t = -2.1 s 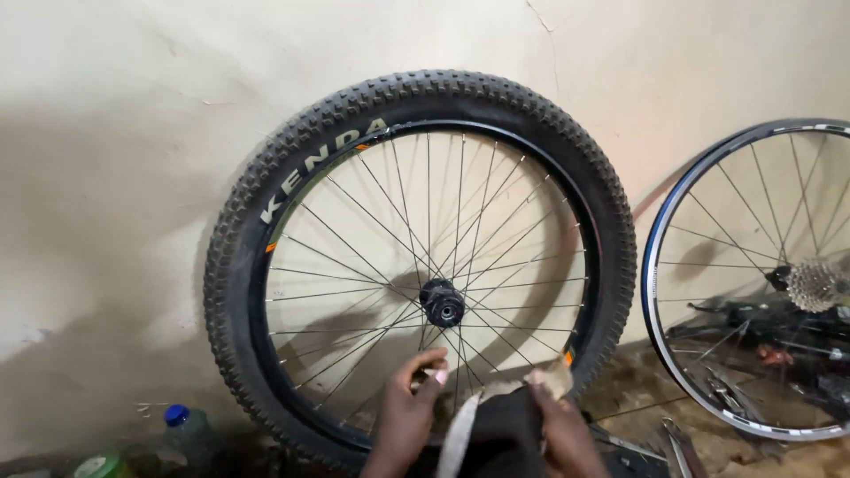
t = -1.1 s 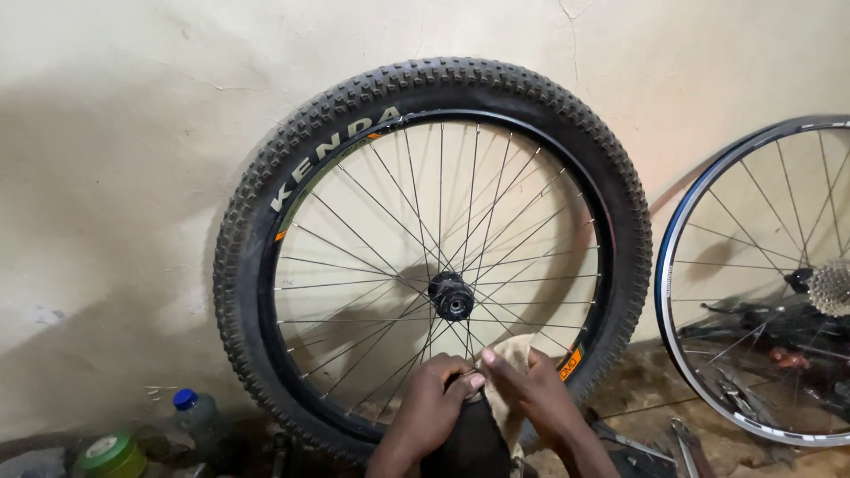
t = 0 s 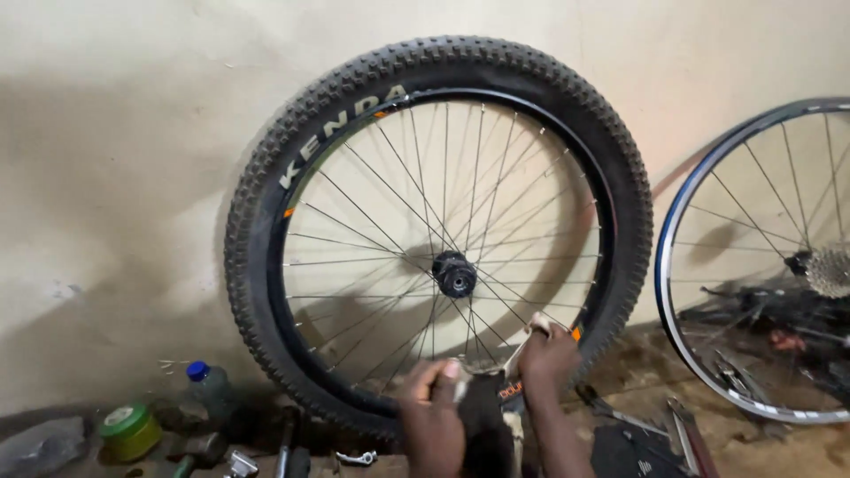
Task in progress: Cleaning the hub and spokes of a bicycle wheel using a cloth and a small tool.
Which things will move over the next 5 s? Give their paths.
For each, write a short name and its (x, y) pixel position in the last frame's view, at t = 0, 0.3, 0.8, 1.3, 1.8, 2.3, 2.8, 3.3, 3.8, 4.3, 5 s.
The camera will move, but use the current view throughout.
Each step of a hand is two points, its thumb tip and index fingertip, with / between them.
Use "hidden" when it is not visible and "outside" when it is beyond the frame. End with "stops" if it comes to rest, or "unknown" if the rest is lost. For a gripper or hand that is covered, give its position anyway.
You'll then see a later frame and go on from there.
small beige rag: (534, 340) (553, 346) (495, 379) (490, 366) (487, 353) (523, 347) (523, 377) (513, 358) (502, 362) (510, 351) (567, 347)
black cloth with beige trim: (483, 422) (473, 436) (438, 444) (447, 443) (431, 451) (484, 451) (462, 427) (446, 460) (398, 463) (388, 463) outside
left hand: (452, 372)/(459, 371) (416, 397)/(421, 391) (405, 397)/(407, 378) (471, 395)/(464, 371) (478, 374)/(482, 376) (482, 446)/(482, 431) (440, 417)/(433, 381) (502, 380)/(500, 367) (486, 389)/(486, 389) (502, 417)/(475, 377) (404, 435)/(384, 433)
right hand: (540, 334)/(535, 326) (581, 331)/(579, 328) (513, 305)/(492, 335) (531, 335)/(502, 361) (494, 334)/(504, 338) (539, 331)/(540, 337) (555, 326)/(556, 337) (551, 313)/(516, 338) (506, 346)/(505, 345) (513, 334)/(510, 332) (560, 342)/(562, 353)

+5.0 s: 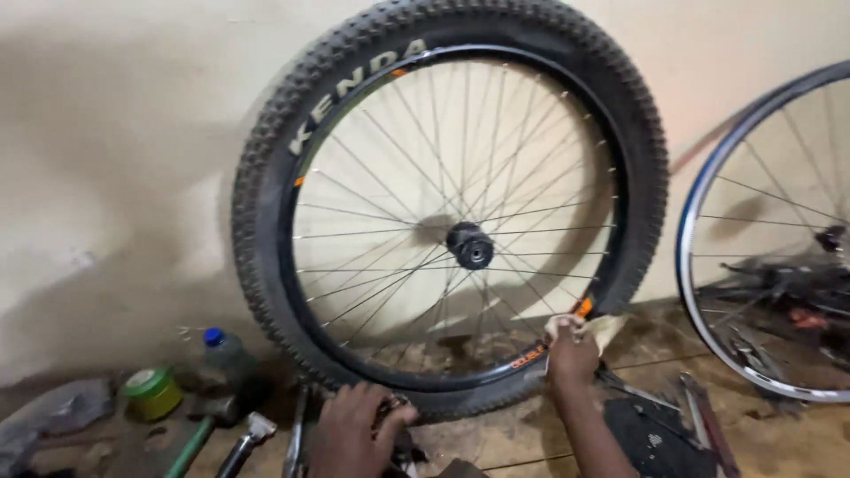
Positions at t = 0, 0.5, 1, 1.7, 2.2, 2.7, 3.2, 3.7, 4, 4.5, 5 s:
Kenda knobby-tire bicycle wheel: (462, 235) (462, 235) (462, 235) (462, 235) (424, 240) (427, 257) (431, 249) (441, 260) (429, 254) (427, 259) (427, 247)
small beige rag: (574, 329) (416, 447) (317, 407) (494, 262) (465, 237) (450, 263) (460, 265) (485, 287) (449, 253) (455, 272) (442, 239)
black cloth with beige trim: (405, 459) outside (291, 449) hidden hidden hidden hidden hidden hidden hidden hidden
left hand: (409, 413)/(389, 410) (391, 457)/(387, 447) (273, 388)/(247, 372) (401, 101)/(355, 14) (386, 26)/outside (398, 70)/(381, 28) (397, 57)/(381, 12) (408, 76)/(393, 17) (397, 70)/(382, 32) (402, 74)/(385, 16) (392, 52)/(373, 17)
right hand: (567, 324)/(568, 335) outside/(417, 459) (313, 413)/(324, 414) (515, 238)/(514, 233) (463, 217)/(464, 224) (444, 284)/(442, 258) (449, 258)/(454, 256) (463, 288)/(459, 278) (450, 276)/(453, 231) (440, 287)/(448, 273) (430, 272)/(440, 250)

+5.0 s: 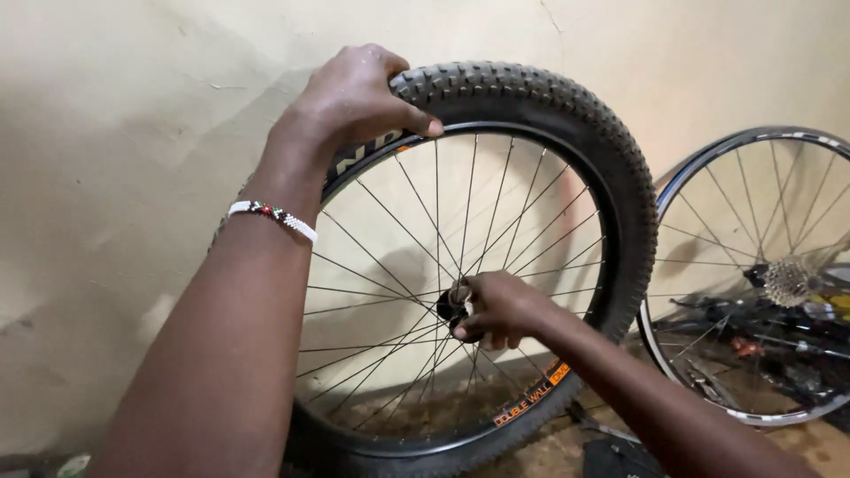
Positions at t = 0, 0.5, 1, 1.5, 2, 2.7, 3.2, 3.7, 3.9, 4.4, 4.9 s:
Kenda knobby-tire bicycle wheel: (456, 308) (457, 313) (449, 316) (454, 310) (448, 316) (473, 309) (476, 302) (466, 315) stops
small beige rag: (462, 297) (466, 307) (485, 335) (477, 321) (463, 322) (469, 325) (468, 312) (468, 323) (470, 321) (460, 314) (463, 330)
left hand: (435, 139)/(413, 107) (436, 143)/(412, 106) (447, 145)/(411, 92) (430, 141)/(404, 110) (437, 142)/(406, 110) (425, 144)/(401, 122) (426, 142)/(400, 121) (425, 145)/(404, 121) (431, 146)/(395, 102) (416, 138)/(392, 116) (422, 141)/(395, 123)
right hand: (456, 331)/(458, 308) (459, 336)/(466, 322) (470, 358)/(491, 348) (473, 337)/(458, 305) (466, 341)/(443, 330) (482, 356)/(474, 327) (467, 348)/(469, 312) (470, 339)/(455, 312) (473, 341)/(467, 323) (468, 333)/(462, 310) (464, 336)/(473, 314)

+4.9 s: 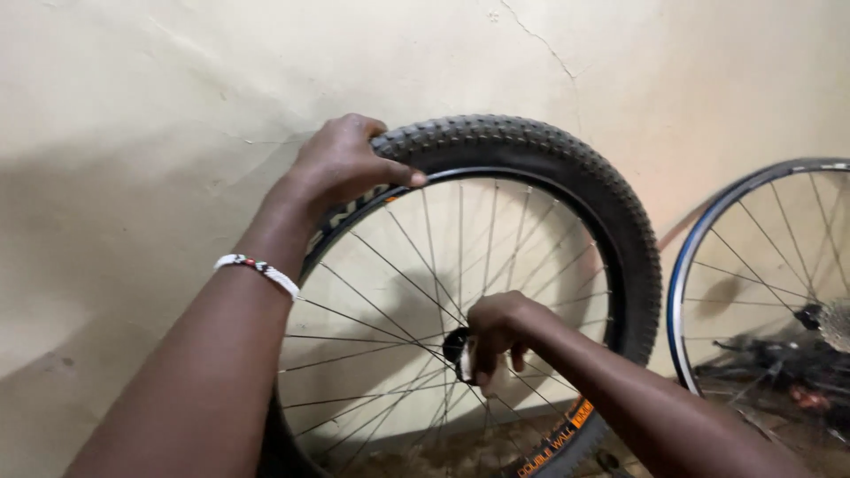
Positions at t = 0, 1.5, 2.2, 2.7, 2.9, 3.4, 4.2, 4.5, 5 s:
Kenda knobby-tire bicycle wheel: (461, 348) (462, 348) (468, 349) (469, 345) (468, 348) (473, 345) (469, 338) (485, 332) (487, 326)
small beige rag: (471, 365) (496, 371) (497, 372) (485, 361) (490, 359) (470, 324) (503, 386) (513, 361) (503, 336)
left hand: (419, 189)/(396, 173) (418, 189)/(400, 169) (415, 191)/(392, 176) (411, 191)/(390, 173) (413, 192)/(393, 174) (416, 192)/(388, 173) (408, 198)/(383, 168) (384, 204)/(369, 170) (419, 234)/(396, 182)
right hand: (472, 372)/(483, 349) (478, 369)/(486, 361) (471, 376)/(483, 356) (465, 375)/(470, 346) (464, 359)/(464, 337) (460, 296)/(462, 293) (523, 359)/(501, 375) (531, 344)/(515, 347) (511, 320)/(494, 331)

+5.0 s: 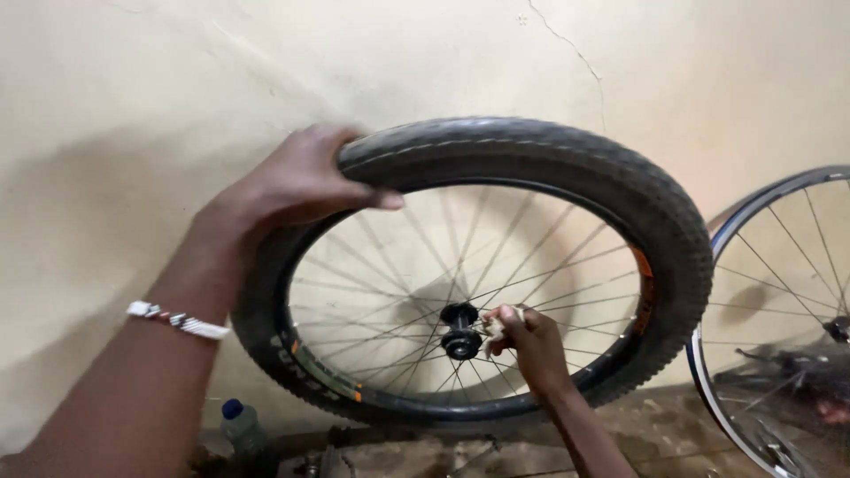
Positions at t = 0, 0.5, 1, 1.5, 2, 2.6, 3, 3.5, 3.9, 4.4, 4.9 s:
Kenda knobby-tire bicycle wheel: (462, 319) (408, 316) (408, 321) (407, 317) (402, 319) (414, 313) stops
small beige rag: (495, 328) (490, 312) (441, 325) (481, 302) (432, 326) (437, 311) (433, 309) (445, 318) (454, 331) (456, 328) (461, 314)
left hand: (393, 218)/(378, 163) (457, 193)/(426, 155) (467, 199)/(445, 148) (442, 183)/(438, 120) (447, 187)/(442, 134) (450, 175)/(444, 108) (452, 168)/(444, 107) (454, 164)/(442, 105) (462, 166)/(449, 102) (472, 166)/(458, 111) (472, 166)/(458, 118)
right hand: (505, 311)/(487, 321) (493, 307)/(492, 303) (430, 335)/(434, 322) (492, 303)/(498, 301) (432, 337)/(423, 337) (423, 325)/(427, 314) (421, 323)/(429, 295) (424, 324)/(439, 312) (458, 320)/(459, 311) (461, 310)/(451, 308) (467, 295)/(466, 300)

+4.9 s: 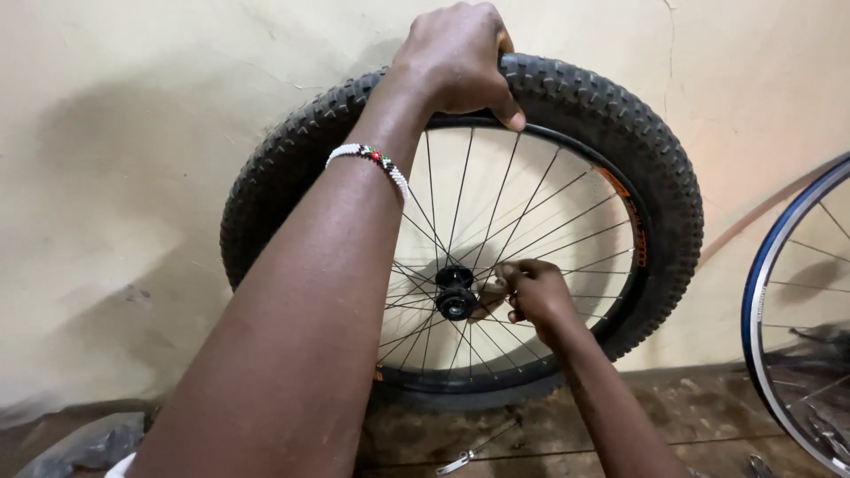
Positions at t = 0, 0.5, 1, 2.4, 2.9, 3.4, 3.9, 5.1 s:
Kenda knobby-tire bicycle wheel: (457, 280) (458, 278) (455, 281) (453, 284) (463, 279) (470, 281) stops
small beige rag: (494, 287) (490, 293) (481, 287) (483, 287) (484, 280) (493, 284) (515, 344) (470, 270)
left hand: (520, 128)/(506, 76) (529, 126)/(509, 72) (526, 132)/(507, 83) (521, 137)/(507, 87) (550, 126)/(525, 90) (563, 137)/(537, 97) (557, 144)/(539, 102) (525, 146)/(484, 97)
right hand: (502, 267)/(499, 273) (493, 296)/(494, 291) (491, 278)/(479, 289) (496, 248)/(488, 282) (496, 260)/(491, 288) (498, 270)/(488, 291) (556, 301)/(526, 329) (456, 250)/(453, 248)

